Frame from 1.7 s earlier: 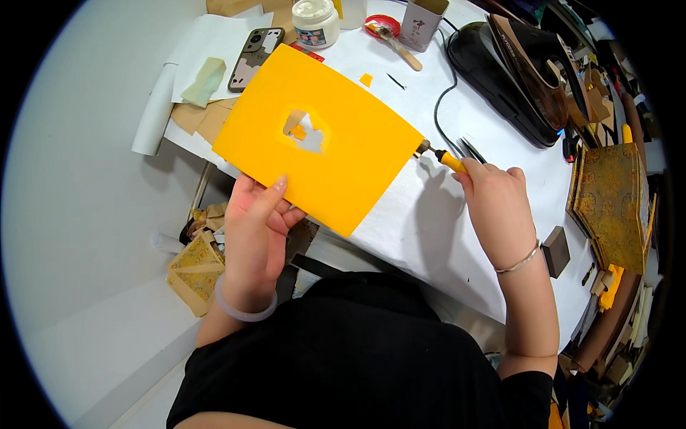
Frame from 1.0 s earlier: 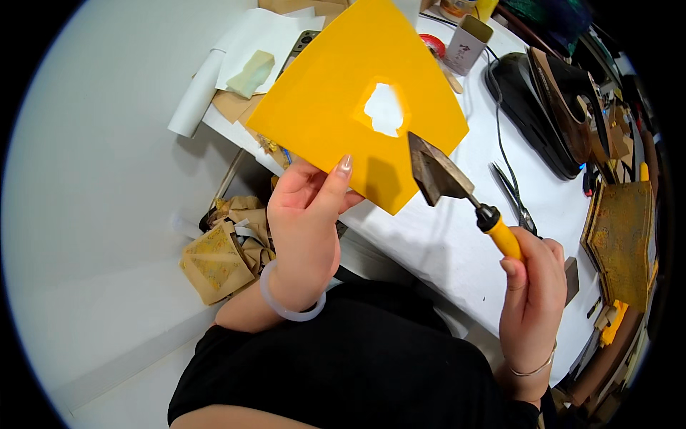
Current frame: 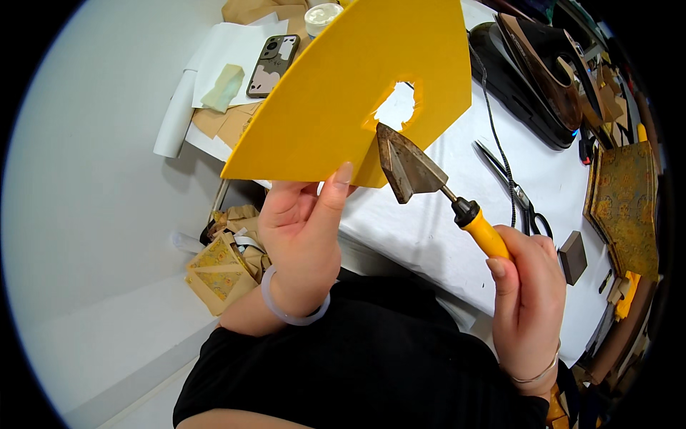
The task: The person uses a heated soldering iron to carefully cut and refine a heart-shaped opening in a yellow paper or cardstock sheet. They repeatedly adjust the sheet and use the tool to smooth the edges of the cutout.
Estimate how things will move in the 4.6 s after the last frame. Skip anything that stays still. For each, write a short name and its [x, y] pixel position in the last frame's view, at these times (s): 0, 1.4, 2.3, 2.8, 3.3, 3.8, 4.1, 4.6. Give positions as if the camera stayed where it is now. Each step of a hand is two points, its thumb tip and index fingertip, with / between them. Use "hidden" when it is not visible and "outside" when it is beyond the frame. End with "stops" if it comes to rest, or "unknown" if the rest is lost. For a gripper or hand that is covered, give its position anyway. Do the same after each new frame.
yellow covered board with cutout: [362, 97] [376, 103] [377, 105] [365, 107] [382, 108] [373, 110] [379, 111] [386, 115]
left hand: [331, 173]/[328, 149] [334, 174]/[335, 152] [335, 178]/[336, 155] [332, 172]/[335, 150] [338, 176]/[339, 154] [334, 173]/[337, 154] [340, 173]/[342, 150] [342, 177]/[344, 158]
right hand: [483, 259]/[493, 239] [492, 262]/[496, 243] [492, 269]/[496, 250] [506, 264]/[502, 246] unknown

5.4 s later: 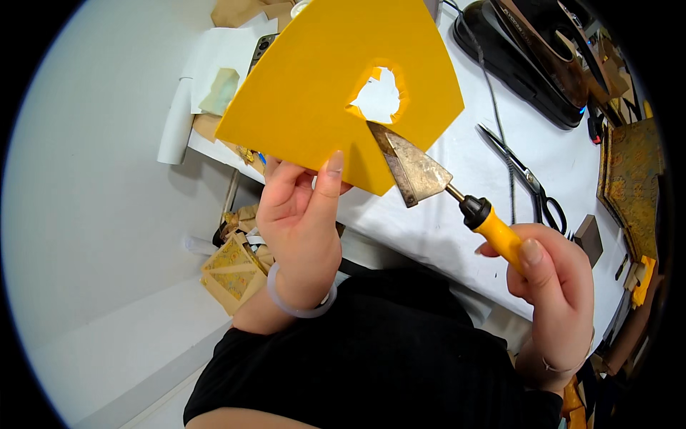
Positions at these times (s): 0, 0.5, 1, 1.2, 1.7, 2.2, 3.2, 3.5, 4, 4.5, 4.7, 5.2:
yellow covered board with cutout: [349, 90] [369, 34] [404, 28] [419, 35] [430, 60] [386, 167] [409, 79] [424, 77] [434, 85] [435, 90] [447, 91] [435, 96]
yellow-handled triangular soldering iron: [474, 210] [507, 167] [517, 172] [521, 171] [525, 164] [563, 159] [500, 182] [504, 180] [509, 184] [509, 188] [521, 187] [517, 194]
left hand: [324, 157]/[320, 140] [348, 123]/[334, 104] [376, 123]/[359, 99] [391, 134]/[370, 109] [380, 112]/[334, 65] [348, 186]/[337, 153] [370, 141]/[349, 116] [385, 142]/[358, 115] [394, 152]/[366, 127] [397, 164]/[367, 140] [395, 171]/[368, 146] [385, 151]/[349, 126]
right hand: [521, 235]/[493, 246] [559, 191]/[505, 246] [566, 197]/[512, 251] [569, 201]/[518, 249] [571, 194]/[519, 232] [596, 193]/[552, 221] [545, 201]/[500, 238] [549, 201]/[502, 234] [552, 209]/[509, 239] [551, 215]/[509, 242] [560, 213]/[516, 240] [559, 220]/[520, 241]

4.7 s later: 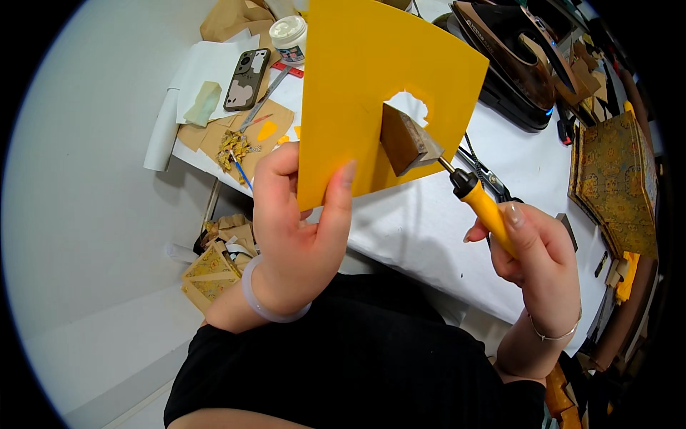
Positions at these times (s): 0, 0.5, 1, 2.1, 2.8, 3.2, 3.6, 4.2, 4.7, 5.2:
yellow covered board with cutout: [386, 101] [377, 107] [381, 106] hidden [390, 112] [319, 100] [329, 168] [347, 179] stops
yellow-handled triangular soldering iron: [463, 182] [461, 189] [457, 189] [464, 192] [462, 190] [486, 188] [555, 169] [448, 210] [427, 197] [408, 192]
left hand: [341, 174]/[316, 154] [332, 158]/[302, 137] [340, 165]/[314, 146] unknown
right hand: [504, 202]/[464, 233] [504, 209]/[468, 234] [499, 211]/[466, 234] [517, 204]/[475, 236] [514, 203]/[473, 237] [527, 203]/[492, 223] [580, 198]/[556, 206] [473, 232]/[474, 220] [451, 221]/[455, 208] [439, 211]/[440, 195]

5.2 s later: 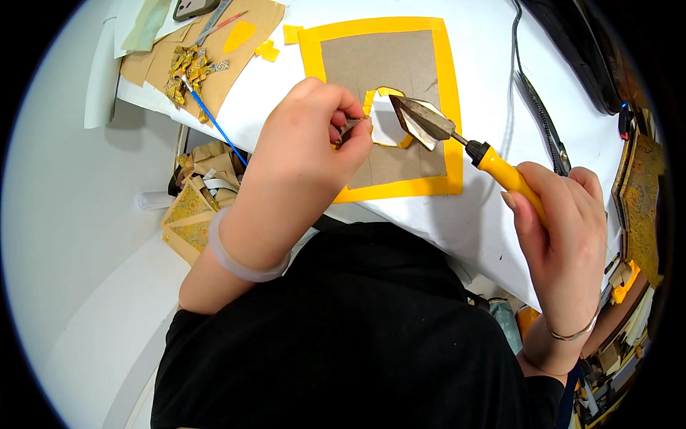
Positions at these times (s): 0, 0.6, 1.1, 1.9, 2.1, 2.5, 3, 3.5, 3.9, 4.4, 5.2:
yellow covered board with cutout: [384, 109] [384, 109] [384, 109] [384, 109] [384, 109] [384, 109] [384, 109] [384, 109] [384, 109] [380, 108] [386, 138]
yellow-handled triangular soldering iron: [476, 152] [467, 149] [454, 149] [444, 141] [465, 131] [473, 136] [462, 144] [451, 147] [447, 141] [471, 136] [514, 65]
left hand: [365, 129]/[354, 120] [357, 128]/[349, 122] [354, 130]/[350, 124] [347, 125]/[339, 117] [353, 137]/[339, 126] [359, 134]/[351, 125] [350, 136]/[349, 130] [349, 139]/[350, 132] [347, 139]/[348, 132] [338, 159]/[339, 124] [324, 149]/[341, 98]
right hand: [515, 196]/[525, 175] [505, 189]/[519, 167] [498, 182]/[507, 160] [495, 171]/[497, 142] [519, 164]/[520, 132] [525, 172]/[529, 141] [518, 177]/[521, 144] [508, 175]/[509, 143] [504, 166]/[501, 133] [533, 152]/[525, 122] [565, 91]/[552, 59]

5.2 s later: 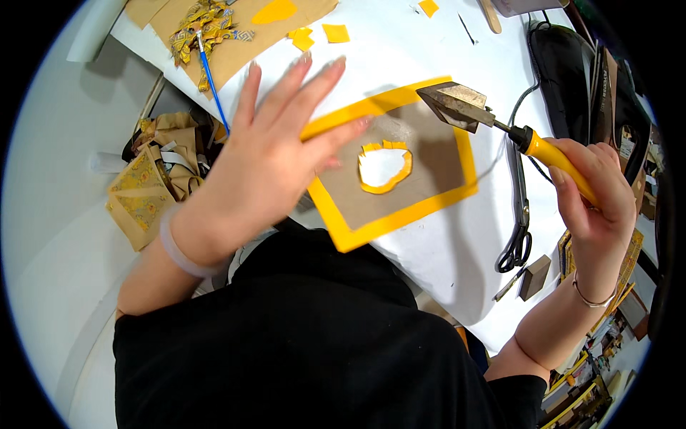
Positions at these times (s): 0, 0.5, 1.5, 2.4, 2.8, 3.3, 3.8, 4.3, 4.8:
yellow covered board with cutout: [388, 163] [371, 153] [365, 159] [372, 156] stops
yellow-handled triangular soldering iron: [521, 137] [488, 157] [485, 173] [469, 183] [458, 180] [467, 170] [465, 176] [457, 176] [460, 166]
left hand: [319, 155]/[357, 112] [316, 127]/[359, 98] [321, 118]/[351, 97] [388, 145]/[375, 136] [391, 142]/[378, 133] [377, 131]/[376, 121] [382, 138]/[375, 129] [384, 131]/[372, 123] [379, 120]/[382, 102]
right hand: [554, 171]/[555, 145] [511, 182]/[522, 161] [503, 190]/[513, 168] [488, 206]/[502, 186] [478, 203]/[491, 183] [483, 195]/[498, 179] [483, 200]/[497, 184] [480, 199]/[491, 179] [483, 191]/[494, 171]

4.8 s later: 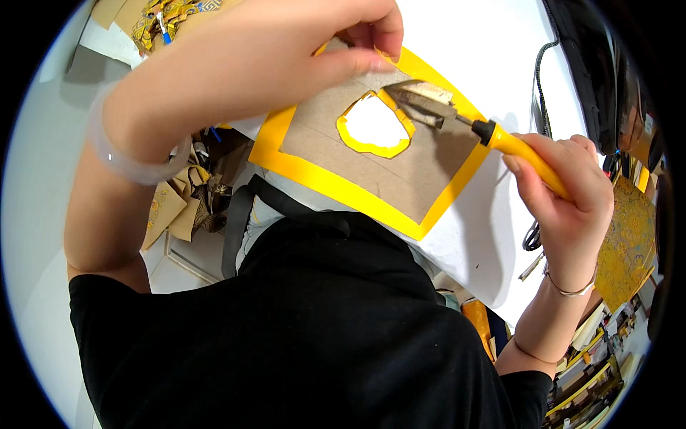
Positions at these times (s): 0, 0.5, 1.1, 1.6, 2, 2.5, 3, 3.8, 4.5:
yellow-handled triangular soldering iron: [483, 131] [497, 135] [480, 143] [478, 135] [490, 130] [489, 134] [479, 139] [474, 135] [482, 123]
left hand: [381, 76]/[383, 55] [370, 90]/[368, 83] [363, 84]/[362, 81] [375, 79]/[368, 74] [364, 88]/[362, 77] [366, 79]/[357, 75] [364, 83]/[358, 77] [379, 81]/[362, 73] [349, 94]/[356, 78]
right hand: [512, 161]/[524, 138] [522, 168]/[535, 145] [509, 176]/[522, 151] [506, 169]/[519, 143] [515, 164]/[528, 140] [516, 170]/[530, 145] [509, 174]/[523, 148] [503, 169]/[517, 144] [511, 160]/[525, 133]

